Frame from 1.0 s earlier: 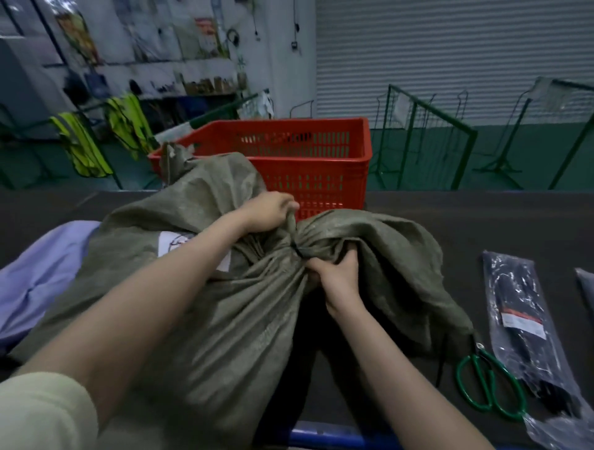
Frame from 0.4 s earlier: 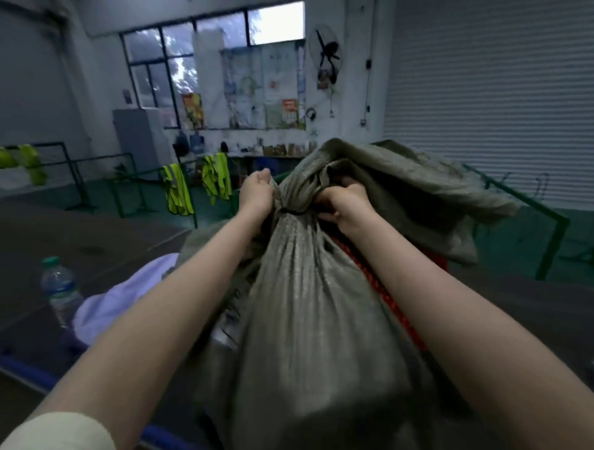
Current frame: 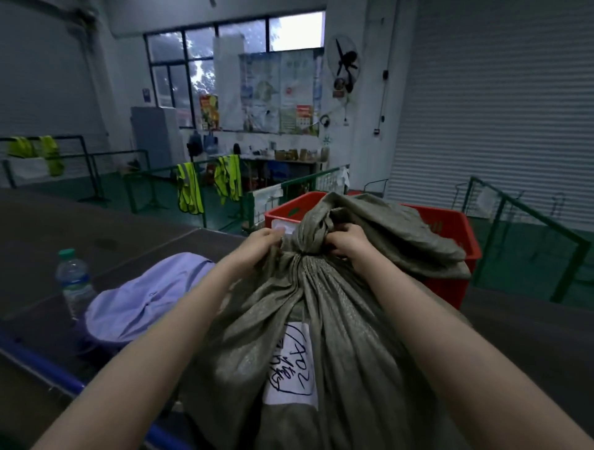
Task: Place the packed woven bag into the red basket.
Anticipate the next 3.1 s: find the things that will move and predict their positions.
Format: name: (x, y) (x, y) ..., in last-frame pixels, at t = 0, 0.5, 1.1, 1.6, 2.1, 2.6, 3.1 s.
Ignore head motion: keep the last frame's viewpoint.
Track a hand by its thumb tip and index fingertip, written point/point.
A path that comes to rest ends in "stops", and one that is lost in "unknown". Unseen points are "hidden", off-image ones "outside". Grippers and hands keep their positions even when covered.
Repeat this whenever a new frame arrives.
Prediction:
olive green woven bag with white label: (320, 343) (321, 348) (286, 313) (230, 205) (258, 111) (342, 117) (373, 173)
left hand: (288, 229)/(288, 243) (278, 285)/(250, 269) (228, 212)/(241, 209) (168, 58)/(182, 53) outside (295, 22)/(304, 8) (321, 119)/(330, 113)
right hand: (321, 241)/(324, 234) (320, 301)/(357, 270) (340, 219)/(344, 219) (312, 71)/(308, 79) outside (447, 16)/(439, 3) (420, 90)/(414, 89)

